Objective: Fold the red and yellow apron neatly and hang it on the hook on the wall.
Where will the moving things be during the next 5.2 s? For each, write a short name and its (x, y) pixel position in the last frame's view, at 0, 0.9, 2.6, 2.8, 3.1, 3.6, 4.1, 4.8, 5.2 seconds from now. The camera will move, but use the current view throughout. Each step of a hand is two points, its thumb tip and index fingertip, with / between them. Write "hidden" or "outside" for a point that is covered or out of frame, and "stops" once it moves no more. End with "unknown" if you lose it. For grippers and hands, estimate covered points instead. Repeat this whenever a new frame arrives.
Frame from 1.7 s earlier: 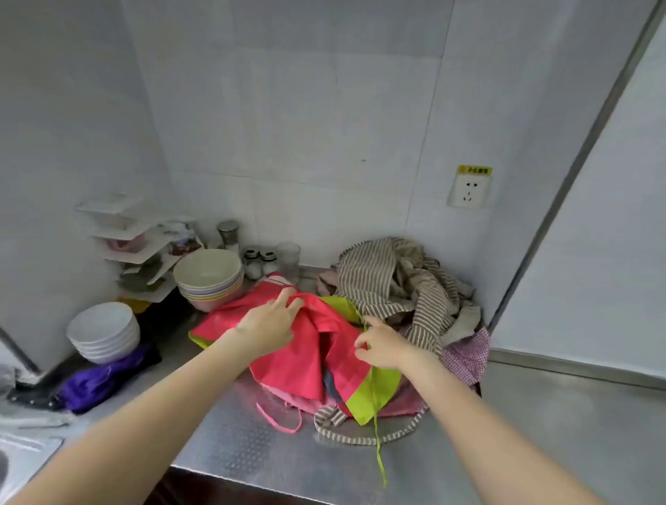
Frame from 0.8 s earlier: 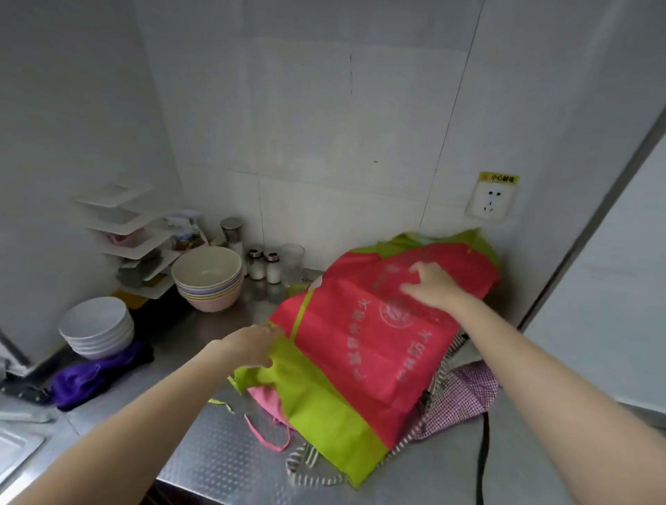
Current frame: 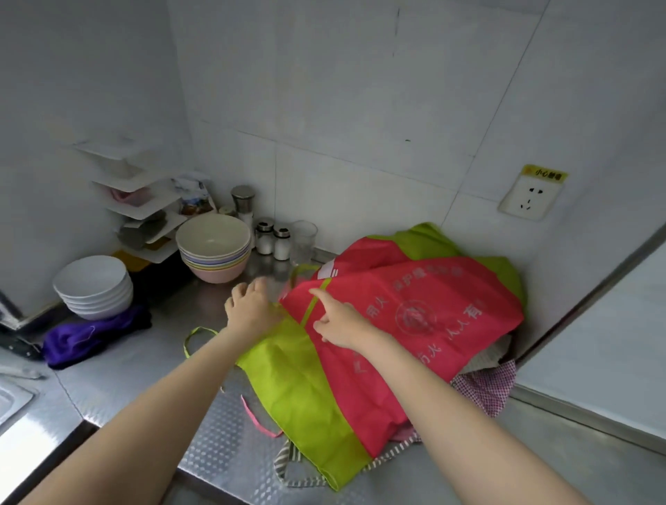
red and yellow apron: (380, 338) (435, 350) (419, 306) (366, 304) (257, 393) (287, 376) (211, 375) (324, 394) (379, 466)
left hand: (280, 310)/(263, 279) (440, 321)/(453, 257) (412, 345)/(387, 297) (242, 167)/(262, 168) (108, 61)/(135, 52) (71, 50)/(92, 54) outside (309, 259)/(294, 243) (326, 372)/(319, 349)
right hand: (317, 322)/(307, 286) (534, 247)/(511, 243) outside unknown

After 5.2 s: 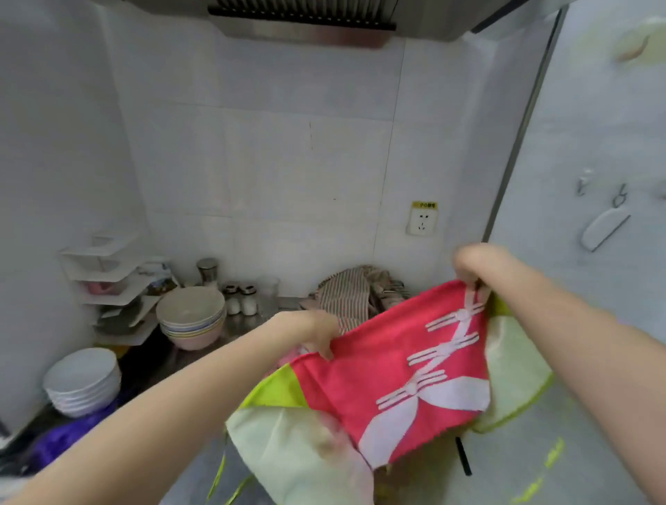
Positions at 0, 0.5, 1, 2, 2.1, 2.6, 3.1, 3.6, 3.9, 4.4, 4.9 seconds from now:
red and yellow apron: (385, 396) (347, 337) (317, 386) (306, 384) (303, 370) (289, 388) (289, 400) (298, 403) (298, 406) (300, 413) (301, 411)
left hand: (335, 352)/(324, 344) (265, 366)/(262, 369) (189, 420)/(187, 432) outside/(205, 454) outside/(193, 439) (149, 461)/(141, 471) (234, 480)/(259, 434) (243, 485)/(275, 440) (259, 458)/(278, 419) (253, 412)/(267, 386) (280, 350)/(282, 313)
right hand: (469, 279)/(474, 282) (283, 264)/(282, 262) (300, 374)/(288, 362) (279, 478)/(275, 472) (289, 434)/(288, 446) (304, 398)/(306, 397) (312, 433)/(307, 427) (333, 413)/(332, 410) (334, 417)/(322, 403) (314, 338)/(313, 328) (307, 313)/(306, 314)

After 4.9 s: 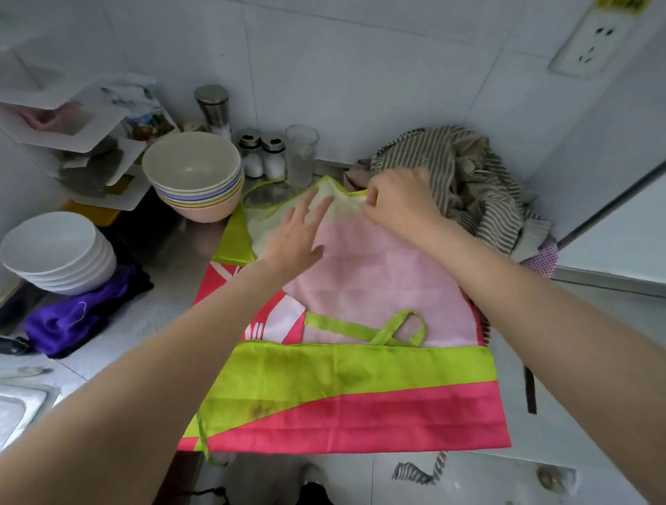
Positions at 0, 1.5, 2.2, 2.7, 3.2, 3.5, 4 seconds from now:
red and yellow apron: (349, 333) (353, 365) (366, 335) (364, 336) (366, 332) (357, 344) (366, 392)
left hand: (322, 246)/(327, 192) (271, 280)/(276, 271) (217, 326)/(225, 314) (203, 291)/(217, 282) (241, 355)/(260, 304) (237, 322)/(245, 301) (193, 325)/(197, 335)
right hand: (370, 199)/(368, 200) (379, 272)/(380, 268) (271, 349)/(272, 316) (274, 320)/(277, 313) (324, 262)/(332, 231) (317, 287)/(309, 274) (330, 459)/(301, 421)

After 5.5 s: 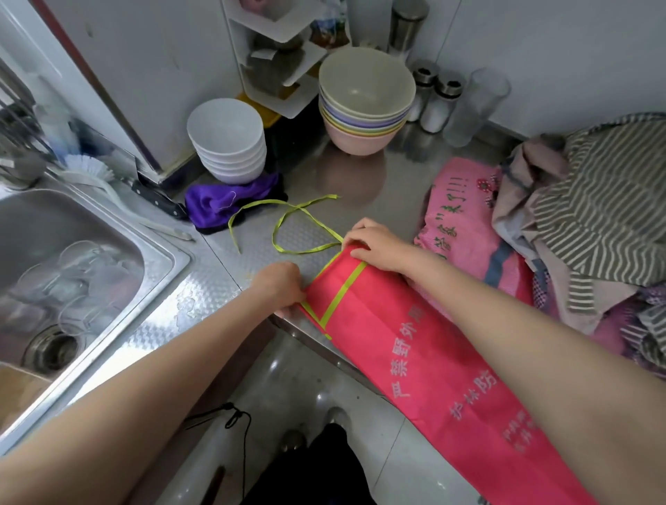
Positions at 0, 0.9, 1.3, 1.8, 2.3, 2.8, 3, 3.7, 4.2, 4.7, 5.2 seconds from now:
red and yellow apron: (437, 370) (414, 271) (425, 246) (427, 259) (423, 260) (384, 258) (368, 256) (378, 261) (378, 262) (387, 265) (394, 269)
left hand: (303, 290)/(295, 286) (394, 143)/(401, 145) (395, 210)/(400, 212) (400, 232)/(399, 236) (410, 229)/(412, 231) (364, 221)/(357, 212) (347, 222)/(341, 205) (337, 257)/(334, 248) (315, 297)/(310, 306) (327, 316)/(322, 323) (336, 323)/(328, 310)
right hand: (352, 251)/(343, 249) (494, 154)/(493, 157) (530, 124)/(535, 112) (461, 248)/(478, 239) (463, 252)/(466, 245) (419, 242)/(451, 210) (357, 259)/(373, 223) (339, 302)/(347, 266) (331, 356)/(341, 300) (359, 386)/(351, 321) (367, 384)/(326, 339)

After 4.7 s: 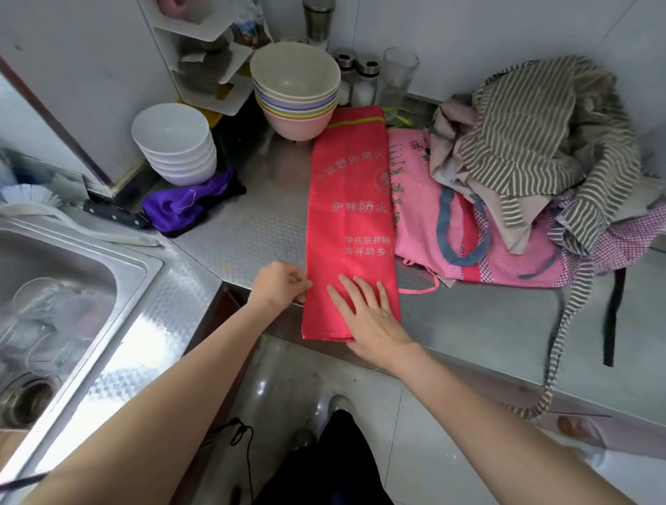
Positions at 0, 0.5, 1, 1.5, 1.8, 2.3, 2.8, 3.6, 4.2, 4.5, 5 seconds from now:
red and yellow apron: (351, 224) (358, 226) (357, 212) (351, 208) (347, 206) (349, 203) (348, 202) (356, 219) (350, 220) (354, 222) (357, 230)
left hand: (308, 283)/(305, 289) (318, 288)/(308, 278) (305, 291)/(314, 287) (300, 273)/(298, 286) (294, 270)/(295, 273) (307, 272)/(323, 255) (301, 285)/(326, 251) (311, 269)/(308, 277) (333, 296)/(332, 268) (336, 298)/(338, 263) (302, 291)/(314, 259)
right hand: (352, 339)/(331, 282) (358, 333)/(313, 302) (358, 317)/(353, 289) (386, 295)/(383, 289) (381, 263)/(385, 281) (377, 257)/(383, 278) (359, 291)/(355, 248) (380, 263)/(385, 276) (379, 259)/(388, 273) (375, 267)/(386, 235) (375, 300)/(368, 279)

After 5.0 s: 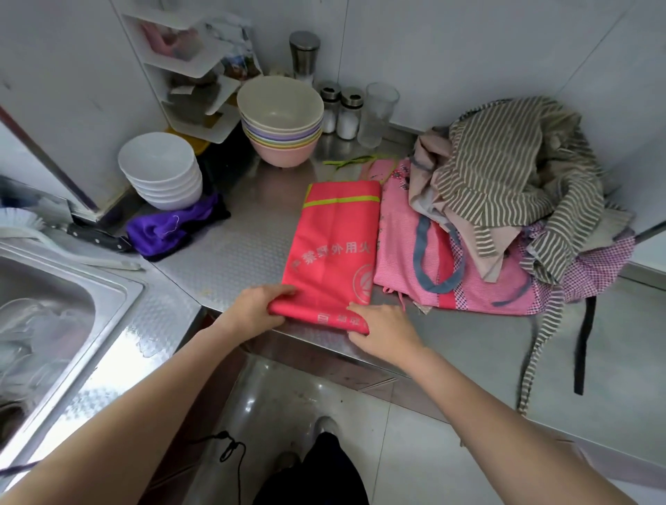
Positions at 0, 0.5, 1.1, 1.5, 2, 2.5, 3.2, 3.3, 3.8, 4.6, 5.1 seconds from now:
red and yellow apron: (335, 257) (334, 264) (335, 263) (335, 262) (329, 260) (337, 266) (334, 271) (338, 273) (340, 278) (336, 282) (335, 289)
left hand: (280, 317)/(293, 285) (282, 297)/(277, 285) (276, 280)/(279, 284) (287, 271)/(282, 269) (282, 282)/(282, 275) (274, 299)/(293, 286) (286, 300)/(282, 310) (294, 292)/(286, 294) (302, 283)/(287, 283) (294, 287)/(289, 283) (280, 297)/(306, 277)
right hand: (351, 327)/(345, 305) (352, 286)/(362, 300) (359, 281)/(370, 299) (367, 278)/(370, 299) (354, 281)/(365, 263) (343, 332)/(331, 282) (364, 288)/(369, 280) (366, 285)/(377, 285) (368, 280)/(384, 289) (371, 322)/(363, 296) (355, 333)/(353, 290)

